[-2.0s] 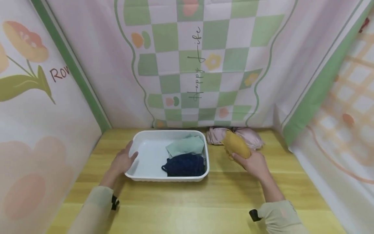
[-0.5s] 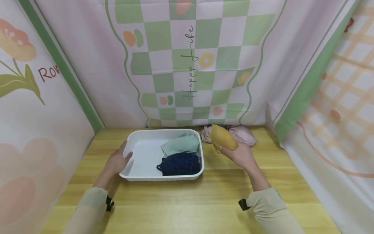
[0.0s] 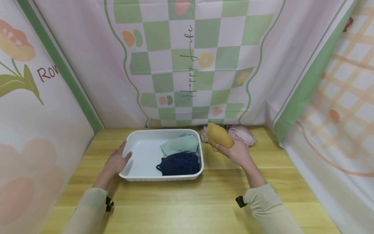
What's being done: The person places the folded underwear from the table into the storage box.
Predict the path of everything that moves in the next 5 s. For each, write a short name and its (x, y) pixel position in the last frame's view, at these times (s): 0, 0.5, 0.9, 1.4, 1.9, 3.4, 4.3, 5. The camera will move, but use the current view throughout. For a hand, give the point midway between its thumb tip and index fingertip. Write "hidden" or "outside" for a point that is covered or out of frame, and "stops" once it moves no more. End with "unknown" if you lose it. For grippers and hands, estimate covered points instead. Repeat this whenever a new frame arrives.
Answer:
mustard yellow folded bra: (219, 136) (215, 134) (210, 134) (203, 132) (197, 131) (183, 141) stops
right hand: (227, 145) (222, 143) (218, 140) (211, 139) (206, 138) (195, 140) (201, 135) (204, 131)

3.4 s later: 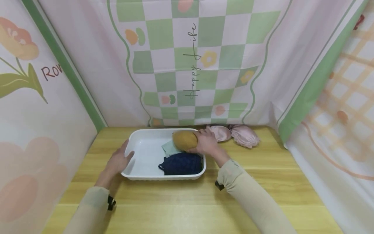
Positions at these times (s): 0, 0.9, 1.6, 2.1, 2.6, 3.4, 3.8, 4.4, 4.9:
right hand: (198, 140) (203, 135) (207, 131) (211, 130) (214, 129) (224, 127) (225, 128) stops

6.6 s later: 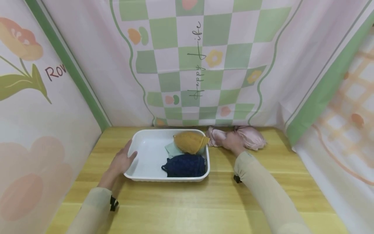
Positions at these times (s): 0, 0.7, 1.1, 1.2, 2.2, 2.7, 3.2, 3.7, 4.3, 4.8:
pink folded bra: (218, 136) (217, 137) (219, 137) (219, 136) (219, 132) (219, 129) (215, 127) (207, 127) (195, 129) (188, 131)
right hand: (229, 139) (231, 140) (232, 138) (232, 138) (232, 135) (233, 133) (229, 131) (221, 129) (209, 128) (203, 131)

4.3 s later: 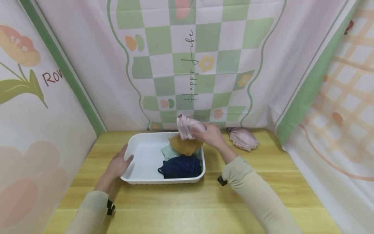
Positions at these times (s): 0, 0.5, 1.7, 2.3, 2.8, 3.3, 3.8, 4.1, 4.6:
pink folded bra: (189, 127) (183, 129) (167, 133) (158, 136) (154, 138) (149, 140) (145, 142) (143, 144) (147, 154)
right hand: (203, 130) (197, 132) (184, 138) (173, 137) (169, 138) (166, 142) (162, 144) stops

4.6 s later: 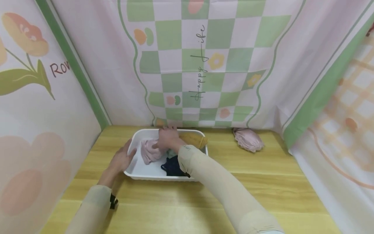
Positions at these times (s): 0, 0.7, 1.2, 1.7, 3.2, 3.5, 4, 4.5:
right hand: (165, 140) (166, 139) (168, 136) (170, 134) (184, 127) (187, 125) (194, 125) (200, 126)

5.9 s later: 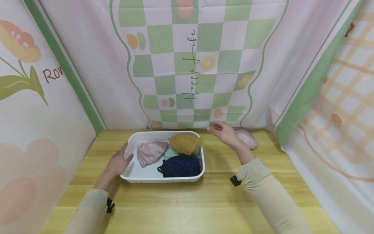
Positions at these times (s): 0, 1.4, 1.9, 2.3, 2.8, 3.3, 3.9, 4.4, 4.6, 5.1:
right hand: (216, 125) (231, 126) (236, 127) (240, 129) (243, 130) (247, 131) (250, 132) (253, 134) stops

